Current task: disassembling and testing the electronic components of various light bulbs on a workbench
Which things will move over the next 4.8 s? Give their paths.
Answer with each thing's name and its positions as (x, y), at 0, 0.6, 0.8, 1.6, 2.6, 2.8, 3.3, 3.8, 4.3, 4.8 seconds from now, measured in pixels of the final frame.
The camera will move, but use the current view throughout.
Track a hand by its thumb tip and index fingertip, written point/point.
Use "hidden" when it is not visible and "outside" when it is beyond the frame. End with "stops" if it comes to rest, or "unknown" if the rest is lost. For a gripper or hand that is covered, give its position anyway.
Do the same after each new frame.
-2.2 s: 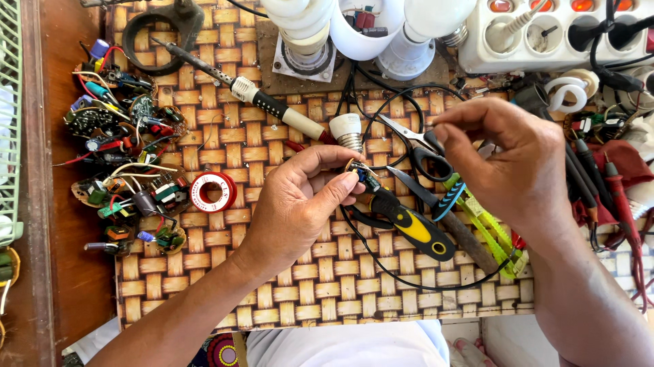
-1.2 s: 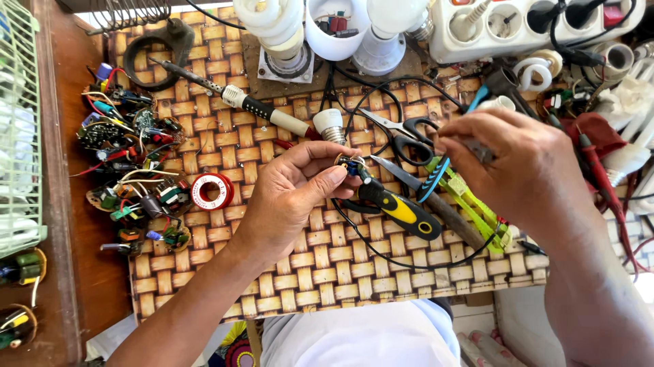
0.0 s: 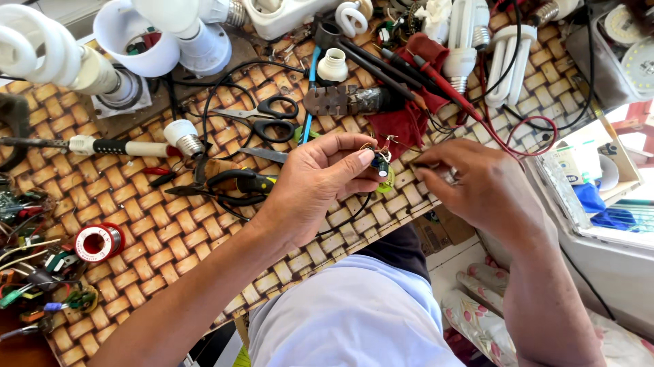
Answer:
small bulb circuit board: (377, 162) (374, 157) (372, 155) (374, 163) (366, 170) (367, 171) (369, 173) (370, 175) (369, 177) (376, 176)
black alligator clip lead: (424, 165) (402, 161) (395, 162) (391, 165) (383, 166) stops
left hand: (369, 154)/(374, 144) (359, 155)/(363, 145) (359, 154)/(370, 143) (364, 164)/(374, 146) (360, 162)/(358, 157) (360, 162)/(356, 157) (365, 166)/(357, 161) (368, 168)/(364, 157) (366, 166)/(365, 154) (373, 172)/(376, 161)
right hand: (420, 176)/(418, 161) (393, 166)/(400, 153) (391, 165)/(394, 154) (389, 168)/(394, 155) (384, 166)/(395, 163) (388, 165)/(393, 166) (389, 164)/(392, 165) (388, 164)/(392, 164) (389, 170)/(393, 162) (403, 168)/(405, 162)

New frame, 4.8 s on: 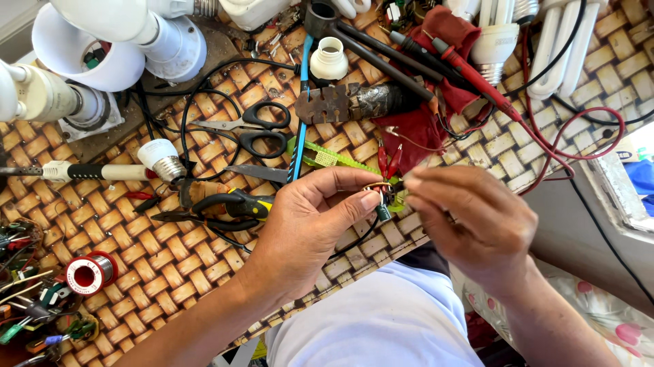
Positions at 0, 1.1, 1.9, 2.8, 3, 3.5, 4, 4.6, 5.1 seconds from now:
small bulb circuit board: (382, 201) (378, 187) (383, 185) (392, 181) (403, 174) (420, 173) (411, 174) (431, 163) (433, 157)
bare metal alligator clip on thin red wire: (392, 131) (408, 159) (398, 168) (411, 161) (426, 159) (446, 163) (433, 163) (442, 148) (441, 142)
orange-brown alligator clip on black wire: (433, 104) (433, 104) (433, 104) (433, 104) (433, 104) (433, 104) (484, 108) (465, 196) (456, 185)
left hand: (378, 196)/(382, 181) (370, 178)/(382, 167) (377, 178)/(387, 165) (380, 174)/(389, 163) (396, 166)/(404, 157) (416, 162)/(423, 154) (403, 159)/(415, 149) (414, 151)/(423, 141) (414, 148)/(418, 142)
right hand: (416, 190)/(418, 184) (413, 167)/(420, 155) (413, 166)/(415, 158) (495, 144)/(499, 134) (581, 106)/(591, 101) (503, 142)/(507, 129) (502, 127)/(507, 110) (464, 187)/(467, 176) (457, 179)/(454, 170)

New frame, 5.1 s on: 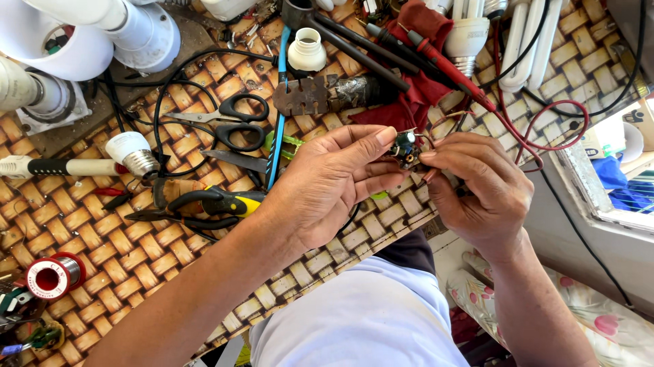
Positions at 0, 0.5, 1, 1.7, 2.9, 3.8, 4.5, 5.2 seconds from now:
small bulb circuit board: (407, 148) (412, 146) (404, 140) (421, 140) (420, 138) (418, 137) (419, 141) (422, 142)
bare metal alligator clip on thin red wire: (411, 130) (410, 124) (408, 119) (407, 118) (409, 116) stops
orange-brown alligator clip on black wire: (430, 175) (437, 174) (433, 184) (434, 168) (432, 169) (434, 160) (428, 159) (428, 155)
left hand: (389, 138)/(393, 133) (390, 141)/(394, 136) (389, 140)/(395, 123) (405, 138)/(397, 134) (403, 138)/(396, 131) (399, 135)/(395, 123) (402, 138)/(401, 123) (404, 137)/(403, 125)
right hand: (431, 168)/(428, 160) (438, 167)/(435, 157) (436, 173)/(436, 167) (430, 163)/(435, 158) (428, 166)/(434, 155) (442, 166)/(440, 147) stops

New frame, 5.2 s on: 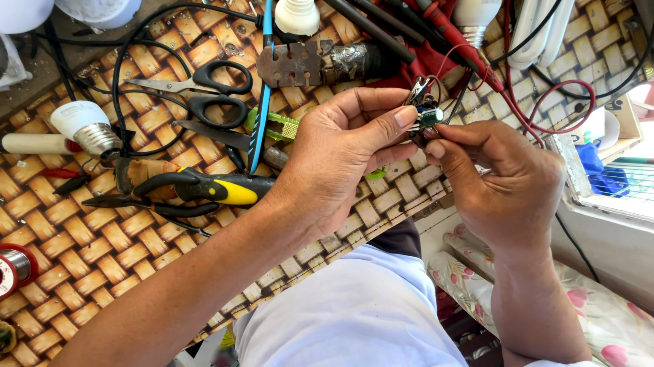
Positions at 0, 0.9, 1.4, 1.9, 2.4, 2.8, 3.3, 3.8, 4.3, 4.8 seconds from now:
small bulb circuit board: (428, 119) (424, 119) (421, 120) (420, 131) (409, 127) (410, 130) (412, 130) (416, 136) (415, 133) (412, 128)
bare metal alligator clip on thin red wire: (419, 91) (418, 91) (418, 92) (423, 103) (414, 102) (417, 105) (419, 105) (425, 109) (421, 110) (419, 105)
orange-brown alligator clip on black wire: (429, 136) (427, 136) (424, 136) (436, 146) (429, 146) stops
left hand: (409, 114)/(407, 100) (408, 116)/(402, 102) (405, 116)/(401, 102) (407, 123)/(408, 111) (398, 119)/(399, 109) (400, 121)/(402, 112) (400, 120)/(404, 113) (403, 130)/(408, 117) (403, 126)/(406, 118) (397, 120)/(401, 115)
right hand: (433, 140)/(443, 131) (433, 140)/(440, 132) (427, 142)/(439, 131) (434, 149)/(446, 136) (471, 126)/(474, 121) (463, 128)/(461, 126) (433, 150)/(449, 138) (432, 147)/(435, 144) (442, 136)/(441, 140) (459, 137)/(453, 136)

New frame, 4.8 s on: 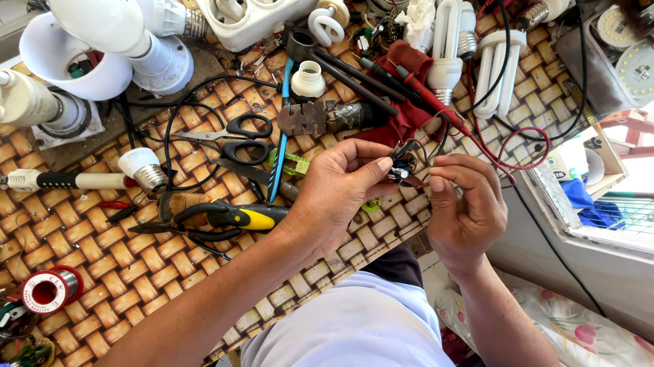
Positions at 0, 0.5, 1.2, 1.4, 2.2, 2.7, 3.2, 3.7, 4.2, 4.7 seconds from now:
small bulb circuit board: (403, 167) (407, 167) (404, 164) (400, 161) (382, 176) (386, 169) stops
bare metal alligator clip on thin red wire: (406, 149) (404, 152) (395, 151) (388, 153) hidden hidden hidden hidden hidden hidden
black-handled pliers: (172, 227) (172, 227) (172, 227) (172, 227) (172, 227) (178, 230) (159, 273) (146, 272) stops
left hand: (389, 161)/(392, 157) (390, 164)/(393, 157) (382, 166)/(384, 150) (380, 171)/(385, 168) (159, 193)/(159, 178) (111, 216)/(114, 204) (94, 214)/(95, 203) (155, 193)/(154, 182) (197, 149)/(199, 140) (296, 203)/(298, 194)
right hand: (437, 173)/(433, 173) (419, 173)/(420, 173) (406, 169)/(411, 170) (402, 170)/(406, 175) (301, 187)/(308, 188) (194, 230)/(187, 208) (151, 282)/(157, 269) (251, 77)/(255, 73) (255, 90)/(258, 78) (325, 219)/(331, 210)

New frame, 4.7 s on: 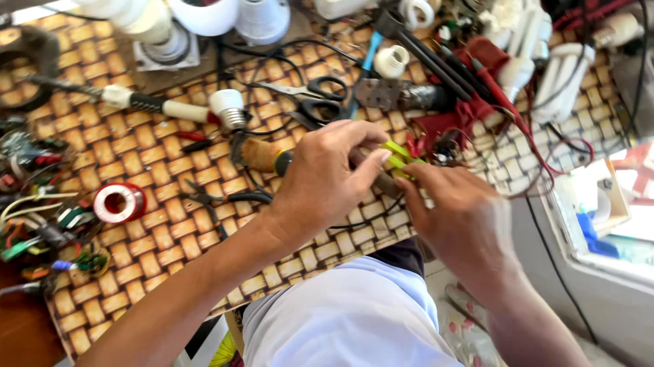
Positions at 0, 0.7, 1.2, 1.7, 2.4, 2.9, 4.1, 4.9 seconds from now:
red alligator clip: (412, 145) (419, 180) (456, 185) (455, 189) (447, 190) (447, 190) (446, 189) (459, 182)
red alligator clip: (420, 148) (456, 176) (481, 196) (479, 198) (464, 210) (463, 212) (461, 207) (479, 184)
left hand: (384, 151)/(386, 143) (437, 172)/(443, 164) (443, 167)/(446, 155) (444, 167)/(452, 145) (451, 166)/(455, 148) (453, 166)/(455, 149) (456, 167)/(456, 149) (464, 166)/(448, 146)
right hand: (397, 176)/(404, 169) (414, 213)/(435, 195) (460, 196)/(470, 183) (461, 185)/(469, 177) (456, 179)/(465, 182) (458, 181)/(465, 184) (456, 181)/(464, 180) (482, 185)/(488, 149)

